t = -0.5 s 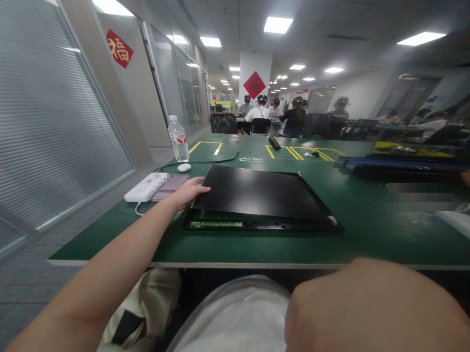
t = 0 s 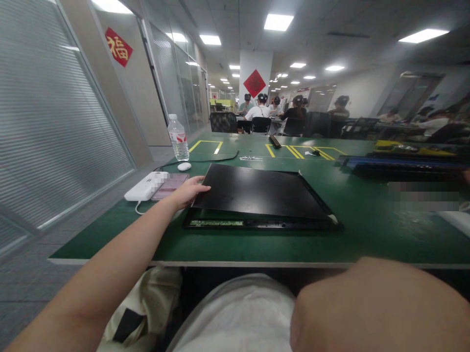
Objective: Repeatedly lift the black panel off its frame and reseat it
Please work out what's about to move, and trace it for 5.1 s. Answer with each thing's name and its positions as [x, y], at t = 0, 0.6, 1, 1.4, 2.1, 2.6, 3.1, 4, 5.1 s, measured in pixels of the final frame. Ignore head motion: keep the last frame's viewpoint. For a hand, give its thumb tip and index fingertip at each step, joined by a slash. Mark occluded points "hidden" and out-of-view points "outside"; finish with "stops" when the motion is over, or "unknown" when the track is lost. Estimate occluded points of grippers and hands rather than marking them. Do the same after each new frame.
left hand: [213, 190]/[211, 180] [213, 190]/[212, 179] [211, 187]/[214, 179] [210, 188]/[215, 178] [209, 185]/[214, 176] [210, 188]/[214, 178] [213, 186]/[210, 183] [209, 195]/[208, 194] [209, 195]/[207, 193]

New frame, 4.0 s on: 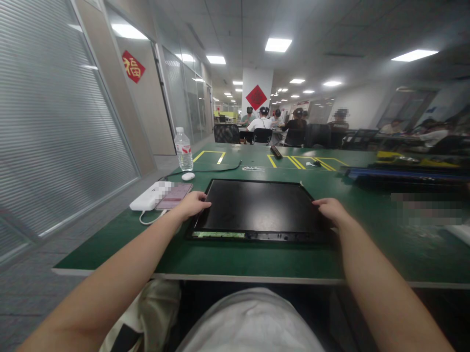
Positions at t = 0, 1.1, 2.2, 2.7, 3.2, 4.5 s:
left hand: [212, 205]/[211, 204] [212, 205]/[211, 203] [213, 197]/[213, 185] [212, 198]/[215, 186] [212, 198]/[217, 187] [212, 203]/[211, 201]

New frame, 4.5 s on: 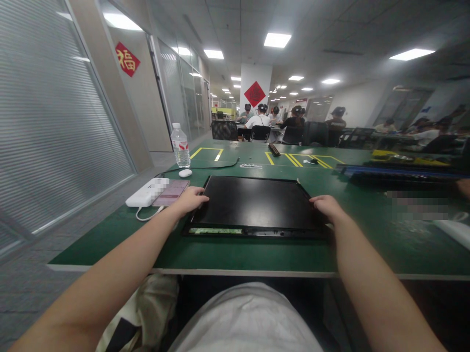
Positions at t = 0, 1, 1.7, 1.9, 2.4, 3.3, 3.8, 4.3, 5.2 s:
left hand: [209, 199]/[208, 197] [209, 202]/[206, 201] [215, 214]/[219, 198] [212, 219]/[219, 200] [207, 226]/[221, 201] [205, 225]/[224, 204] [208, 225]/[221, 203] [203, 200]/[207, 198] [202, 200]/[208, 196]

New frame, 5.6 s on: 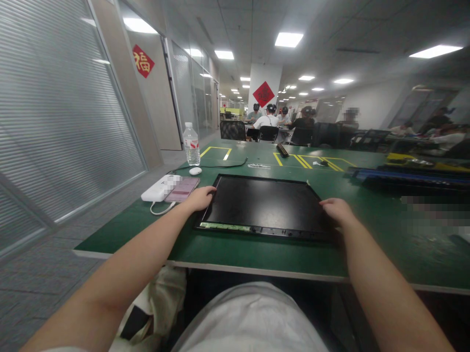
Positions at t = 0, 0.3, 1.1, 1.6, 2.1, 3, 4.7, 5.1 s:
black flat display panel: [264, 200] [265, 198] [263, 197] [262, 199] [262, 200] [263, 196] [266, 184] [269, 184]
left hand: [211, 196]/[218, 191] [212, 193]/[220, 185] [224, 189]/[216, 180] [224, 193]/[222, 185] [223, 193]/[221, 186] [225, 190]/[224, 180] [213, 173]/[215, 170] [218, 178]/[217, 174]
right hand: [323, 210]/[317, 206] [324, 209]/[319, 205] [325, 208]/[318, 205] [325, 209]/[318, 206] [323, 208]/[317, 206] [324, 209]/[317, 205] [329, 184]/[317, 186] [332, 188]/[329, 184]

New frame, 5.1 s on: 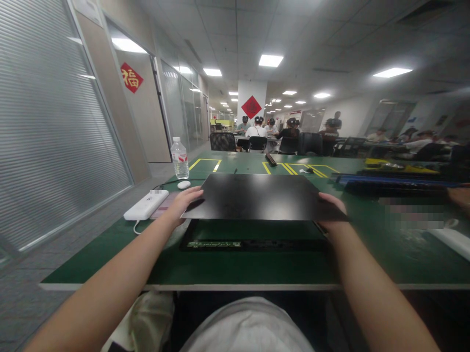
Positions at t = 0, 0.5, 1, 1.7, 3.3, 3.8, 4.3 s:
black flat display panel: [257, 196] [293, 193] [327, 191] [325, 196] [319, 193] [298, 190] [276, 187]
left hand: [205, 192]/[205, 188] [209, 202]/[209, 197] [212, 216]/[215, 210] [214, 219]/[216, 213] [214, 220]/[217, 214] [209, 215]/[215, 206] [198, 188]/[202, 190]

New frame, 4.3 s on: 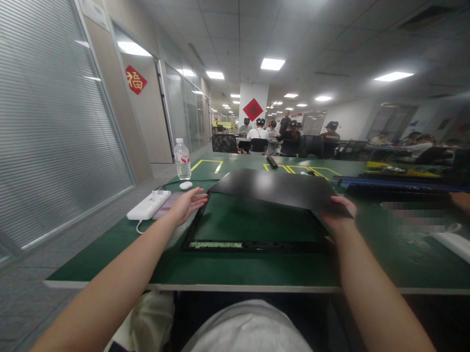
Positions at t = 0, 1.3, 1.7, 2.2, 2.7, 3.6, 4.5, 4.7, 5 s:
black flat display panel: [278, 189] [252, 192] [255, 190] [259, 198] [259, 205] stops
left hand: [200, 189]/[204, 191] [201, 194]/[205, 184] [206, 199]/[207, 186] [211, 210]/[208, 195] [212, 217]/[213, 198] stops
right hand: [330, 198]/[328, 191] [307, 211]/[302, 203] [306, 210]/[304, 197] [312, 210]/[308, 200] [310, 206]/[311, 204] [307, 208]/[307, 204] stops

